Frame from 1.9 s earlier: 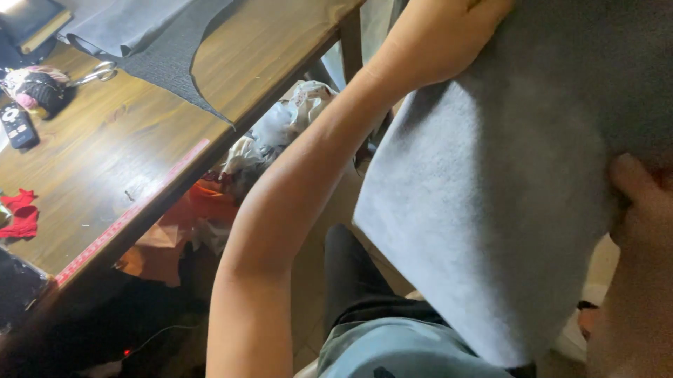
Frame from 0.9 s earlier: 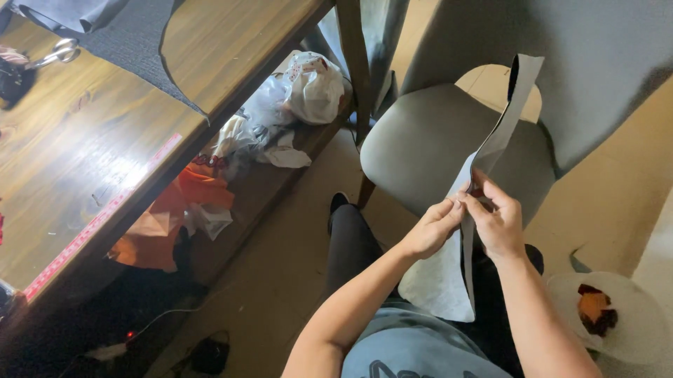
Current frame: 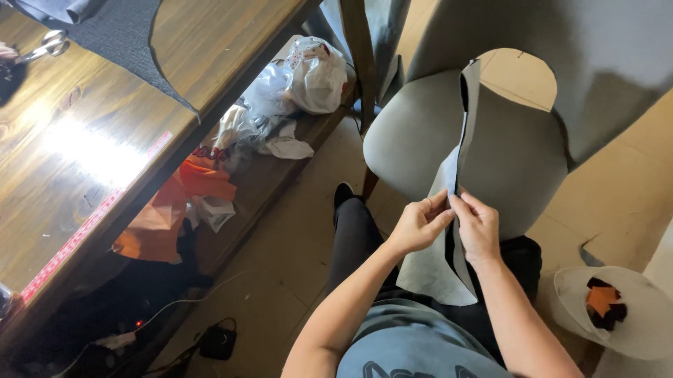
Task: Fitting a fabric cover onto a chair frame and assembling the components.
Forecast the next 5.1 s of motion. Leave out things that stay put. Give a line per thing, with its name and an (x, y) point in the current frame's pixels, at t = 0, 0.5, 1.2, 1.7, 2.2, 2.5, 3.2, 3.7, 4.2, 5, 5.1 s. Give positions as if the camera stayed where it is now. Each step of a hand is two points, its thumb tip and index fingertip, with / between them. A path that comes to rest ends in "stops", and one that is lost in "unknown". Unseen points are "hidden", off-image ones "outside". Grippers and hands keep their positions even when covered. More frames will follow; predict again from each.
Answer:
black and gray fabric seat cover: (453, 189) (464, 189) (476, 153) (468, 160) (467, 169) (468, 160) (462, 154) (462, 155) (464, 151) (468, 125) (469, 122)
left hand: (451, 210)/(449, 188) (458, 205)/(457, 183) (384, 73)/(382, 72) (418, 119)/(417, 92) (360, 143)/(357, 149) (364, 119)/(358, 121) (389, 101)/(384, 107) (396, 98)/(392, 103) (400, 94)/(395, 89) (420, 78)/(419, 69) (419, 76)/(420, 64)
right hand: (450, 195)/(457, 188) (450, 192)/(461, 186) (609, 164)/(607, 170) (570, 170)/(581, 169) (578, 166)/(584, 162) (547, 137)/(547, 132) (481, 83)/(483, 85) (468, 88)/(472, 93) (465, 89)/(474, 88) (486, 73)/(493, 63) (483, 71)/(488, 58)

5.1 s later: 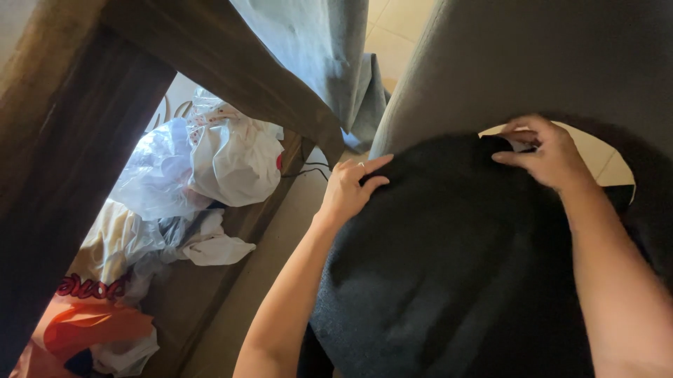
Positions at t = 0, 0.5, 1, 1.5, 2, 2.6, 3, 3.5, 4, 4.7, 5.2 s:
black and gray fabric seat cover: (473, 268) (473, 274) (473, 276) (476, 279) (468, 269) (465, 269) (460, 272) (454, 269) (453, 263) (473, 280) (482, 296)
left hand: (387, 178)/(387, 156) (369, 185)/(361, 136) (357, 178)/(373, 168) (372, 174)/(367, 182) (375, 168)/(366, 175) (373, 172)/(362, 180) (362, 171)/(358, 181) (362, 171)/(362, 179) (366, 169)/(367, 180) (456, 258)/(454, 199) (505, 216)/(489, 161)
right hand: (499, 155)/(508, 131) (493, 151)/(484, 140) (496, 154)/(488, 144) (489, 153)/(487, 153) (469, 141)/(474, 138) (468, 148)/(474, 125) (476, 140)/(475, 141) (481, 151)/(474, 152) (477, 141)/(479, 145) (542, 234)/(561, 204) (599, 246)/(601, 245)

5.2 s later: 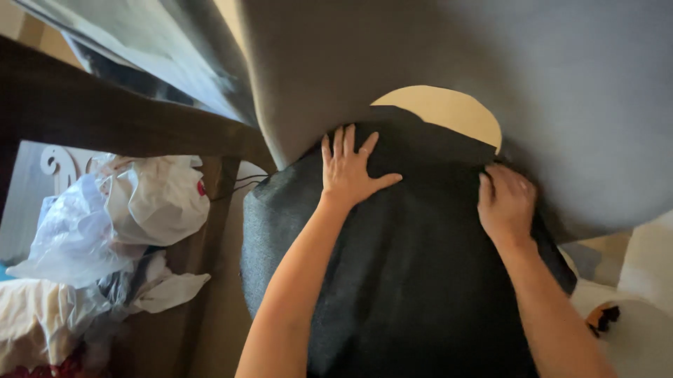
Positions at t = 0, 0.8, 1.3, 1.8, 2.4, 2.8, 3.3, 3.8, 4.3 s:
black and gray fabric seat cover: (405, 254) (406, 260) (415, 272) (418, 264) (415, 257) (419, 253) (416, 259) (410, 259) (409, 262)
left hand: (402, 178)/(377, 133) (499, 185)/(499, 170) (528, 246)/(554, 239) (511, 224)/(518, 202) (490, 172)/(480, 149) (478, 161)/(493, 159) (486, 166)/(494, 163) (490, 164)/(482, 156) (484, 163)/(478, 165)
right hand: (485, 180)/(488, 179) (545, 260)/(550, 261) (563, 271)/(559, 259) (554, 268)/(556, 261) (549, 262)/(547, 260) (547, 263)/(545, 261) (542, 266)/(541, 264) (537, 259)/(530, 266) (539, 262)/(531, 268)

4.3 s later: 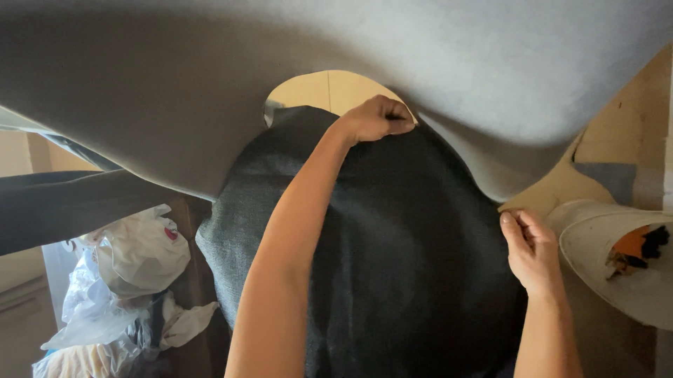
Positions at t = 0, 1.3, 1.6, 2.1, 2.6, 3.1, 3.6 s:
black and gray fabric seat cover: (363, 254) (374, 253) (336, 240) (354, 244) (355, 243) (371, 262) (352, 250)
left hand: (412, 127)/(409, 130) (432, 155)/(411, 134) (460, 159)/(414, 121) (462, 185)/(441, 153) (508, 217)/(451, 159) (401, 236)/(375, 196) (227, 281)/(232, 280)
right hand: (506, 217)/(501, 225) (499, 213)/(497, 222) (499, 210)/(497, 217) (493, 214)/(497, 222) (491, 212)/(489, 216) (496, 242)/(496, 210) (489, 237)/(495, 222)

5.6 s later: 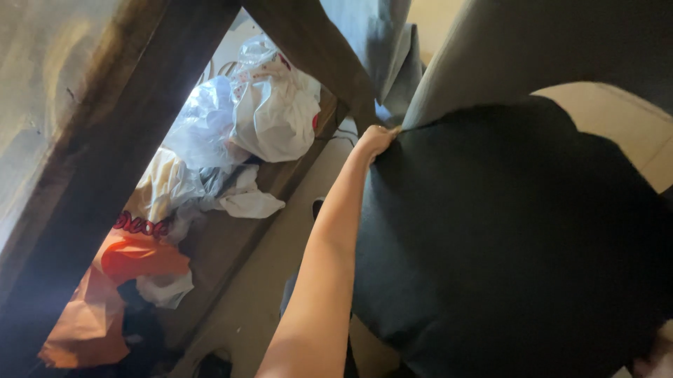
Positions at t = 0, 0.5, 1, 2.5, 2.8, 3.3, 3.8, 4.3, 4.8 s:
black and gray fabric seat cover: (510, 242) (517, 240) (504, 252) (490, 254) (496, 237) (490, 246) (495, 246) (497, 240) (497, 240)
left hand: (400, 129)/(395, 134) (396, 129)/(391, 136) (379, 163)/(380, 158) (355, 256)/(337, 238) (426, 336)/(430, 296) (361, 330)/(373, 266) (384, 175)/(375, 158) (348, 198)/(351, 189) (344, 240)/(343, 238)

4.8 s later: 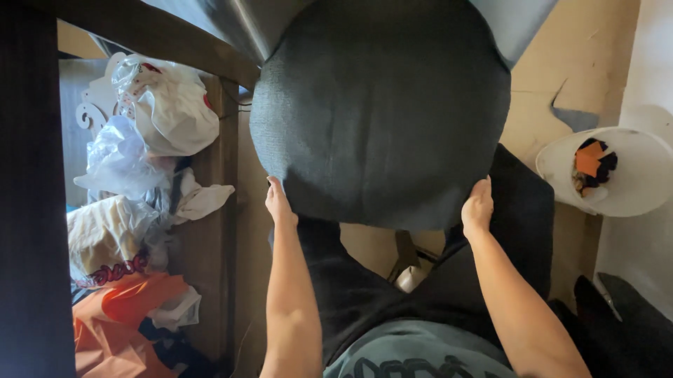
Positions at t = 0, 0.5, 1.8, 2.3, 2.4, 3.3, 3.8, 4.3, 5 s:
left hand: (275, 175)/(279, 179) (275, 185)/(281, 186) (358, 201)/(303, 191) (347, 214)/(341, 199) (345, 212)/(341, 200) (346, 193)/(347, 189) (349, 194)/(345, 193) (346, 192)/(353, 179) (346, 193)/(346, 185)
right hand: (484, 183)/(486, 172) (474, 181)/(477, 176) (431, 202)/(487, 168) (455, 211)/(494, 183) (461, 214)/(491, 189) (460, 201)/(472, 197) (457, 203)/(468, 196) stops

